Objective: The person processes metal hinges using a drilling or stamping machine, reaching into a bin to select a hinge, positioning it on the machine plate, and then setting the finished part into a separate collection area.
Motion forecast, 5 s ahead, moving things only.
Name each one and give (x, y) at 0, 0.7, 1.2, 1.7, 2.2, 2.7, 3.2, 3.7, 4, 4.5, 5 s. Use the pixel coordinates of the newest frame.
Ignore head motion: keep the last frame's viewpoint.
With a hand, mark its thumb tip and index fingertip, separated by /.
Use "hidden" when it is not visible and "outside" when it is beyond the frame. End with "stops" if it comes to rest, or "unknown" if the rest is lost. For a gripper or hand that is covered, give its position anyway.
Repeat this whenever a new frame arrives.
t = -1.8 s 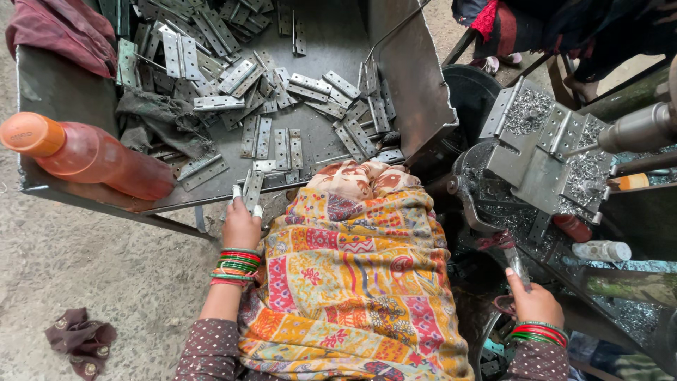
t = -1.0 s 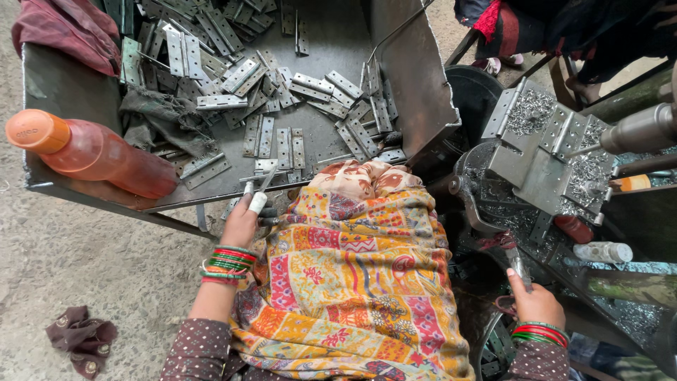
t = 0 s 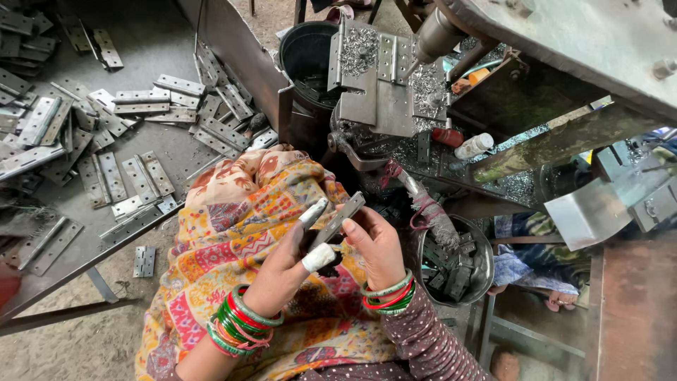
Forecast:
steel hinge with holes: (336, 222) (338, 236) (373, 219) (416, 119) (410, 101) (409, 100) (412, 87) (414, 73) (417, 63) (415, 77) (436, 105)
steel hinge with holes: (395, 59) (395, 59) (395, 59) (395, 59) (395, 59) (395, 59) (415, 44) hidden hidden hidden hidden
cloth-wrapped drill press lever: (423, 201) (423, 201) (423, 201) (431, 199) (416, 198) (412, 206) (405, 211) (404, 209) (413, 202) stops
left hand: (327, 252)/(322, 209) (320, 252)/(326, 222) (349, 270)/(367, 253) (418, 159)/(422, 141) (411, 131)/(404, 125) (410, 127)/(404, 120) (409, 116)/(404, 112) (408, 113)/(401, 114) (412, 99)/(406, 101) (414, 119)/(406, 123) (431, 130)/(434, 122)
right hand: (348, 223)/(342, 209) (362, 237)/(349, 228) (391, 222)/(382, 219) (452, 210)/(468, 196) (412, 210)/(434, 218) (408, 215)/(423, 223) (404, 216)/(419, 221) (403, 218)/(415, 225) (411, 213)/(430, 223) stops

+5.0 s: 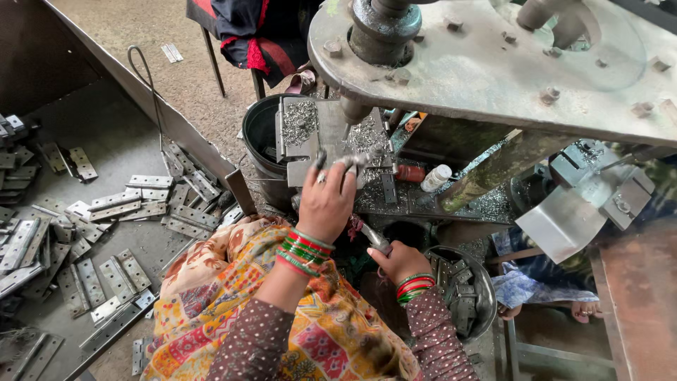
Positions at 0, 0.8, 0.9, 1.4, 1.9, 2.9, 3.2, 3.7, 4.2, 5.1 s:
steel hinge with holes: (347, 161) (337, 160) (336, 158) (339, 159) (329, 128) (311, 115) (311, 145) (334, 161) (341, 143) (338, 141)
left hand: (349, 183)/(350, 175) (344, 185)/(336, 171) (342, 184)/(336, 169) (347, 184)/(338, 172) (328, 173)/(325, 173) (286, 116)/(292, 107) (293, 157)/(287, 138) (336, 182)/(322, 170) (348, 167)/(342, 169) (343, 170)/(338, 174)

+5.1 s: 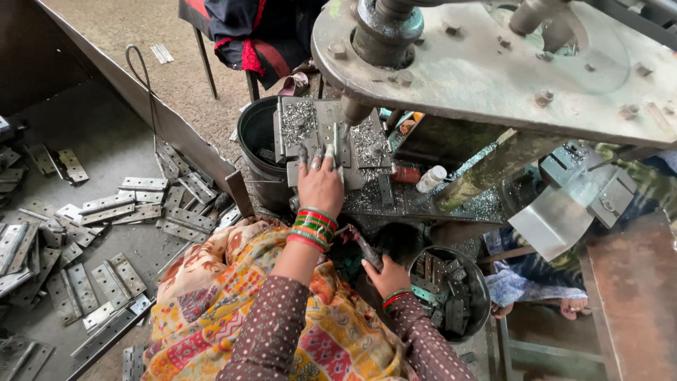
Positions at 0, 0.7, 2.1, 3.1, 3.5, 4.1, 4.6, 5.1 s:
steel hinge with holes: (334, 144) (336, 134) (335, 125) (335, 125) (335, 125) (335, 125) (335, 113) hidden
steel hinge with holes: (120, 280) (120, 280) (120, 280) (176, 217) (340, 171) (336, 158) (338, 151) (339, 149)
cloth-wrapped drill press lever: (368, 252) (374, 244) (374, 239) (377, 244) (374, 245) (370, 248) (376, 244) (374, 252)
left hand: (339, 173)/(334, 177) (334, 172)/(333, 173) (164, 261)/(158, 245) (180, 242)/(146, 225) (343, 202)/(334, 186) (340, 179)/(334, 168) (344, 172)/(340, 172) (342, 176)/(339, 173)

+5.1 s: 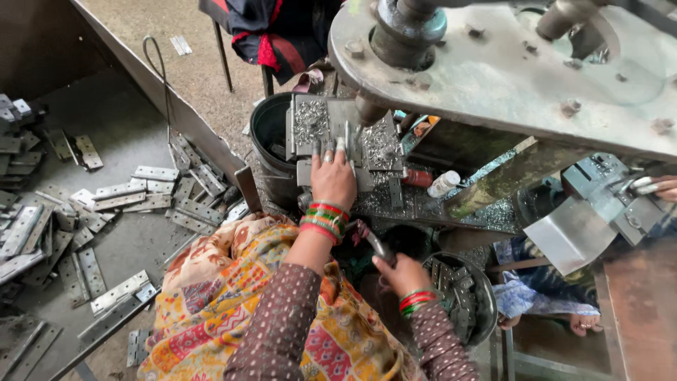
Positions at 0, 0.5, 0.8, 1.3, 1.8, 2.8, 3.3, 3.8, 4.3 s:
steel hinge with holes: (345, 141) (342, 130) (339, 118) (347, 170) (343, 151) (340, 150) (344, 140) (337, 128) (342, 118)
left hand: (347, 169)/(344, 165) (346, 164)/(342, 165) (345, 149)/(339, 153) (354, 210)/(355, 192) (355, 173)/(353, 166) (344, 174)/(338, 166) (347, 161)/(342, 156) (339, 151)/(335, 150) (348, 151)/(342, 153)

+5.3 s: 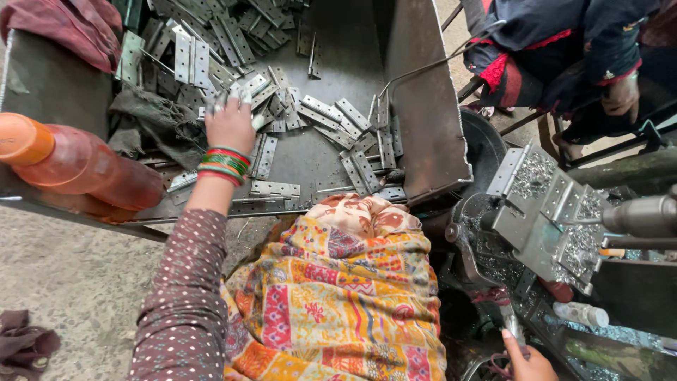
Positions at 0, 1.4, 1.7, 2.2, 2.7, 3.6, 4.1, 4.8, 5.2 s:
steel hinge with holes: (563, 201) (563, 201) (563, 201) (563, 201) (575, 193) hidden hidden hidden hidden
steel hinge with holes: (227, 103) (638, 294) (609, 280) (597, 260) (597, 248) (603, 240) (609, 225) (612, 303) (590, 262)
cloth-wrapped drill press lever: (511, 320) (515, 334) (514, 336) (491, 334) (501, 330) (489, 337) (485, 332) (514, 332) (514, 335)
left hand: (256, 118)/(246, 111) (550, 297)/(575, 282) (533, 290)/(533, 272) (545, 267)/(544, 253) (553, 254)/(545, 247) (553, 257)/(540, 253) (556, 243)/(546, 240) (558, 300)/(561, 294) (550, 283)/(568, 266)
right hand: (505, 331)/(509, 357) (505, 343)/(512, 362) (506, 343)/(514, 365) (482, 340)/(485, 358) (493, 342)/(498, 365) (486, 342)/(487, 357) (478, 339)/(479, 357) (508, 339)/(506, 361) (507, 342)/(507, 364)

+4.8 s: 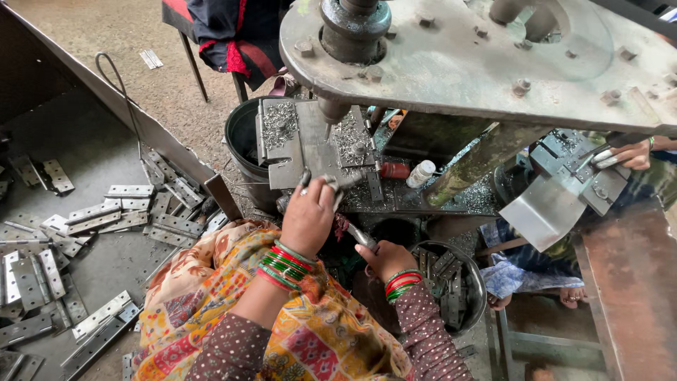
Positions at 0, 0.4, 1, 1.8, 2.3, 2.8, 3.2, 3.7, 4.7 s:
steel hinge with holes: (333, 182) (310, 165) (317, 154) (319, 141) (315, 135) (313, 127) (317, 121) (299, 132) (299, 132)
steel hinge with holes: (38, 278) (38, 278) (38, 278) (38, 278) (38, 278) (38, 278) (38, 278) (38, 278) outside
cloth-wrapped drill press lever: (362, 237) (364, 239) (362, 239) (361, 250) (363, 246) (362, 236) (364, 235) (352, 254) (380, 230)
left hand: (332, 202)/(333, 195) (326, 193)/(325, 171) (324, 176)/(317, 169) (325, 167)/(322, 168) (322, 164)/(318, 166) (320, 160)/(317, 161) (322, 165)/(319, 165) (309, 173)/(306, 173) (41, 293)/(27, 287)
right hand: (357, 248)/(378, 259) (360, 250)/(380, 260) (360, 251)/(381, 260) (356, 261)/(372, 268) (360, 257)/(378, 264) (361, 250)/(381, 260) (364, 249)/(381, 258) (353, 266)/(369, 270) (379, 243)/(402, 253)

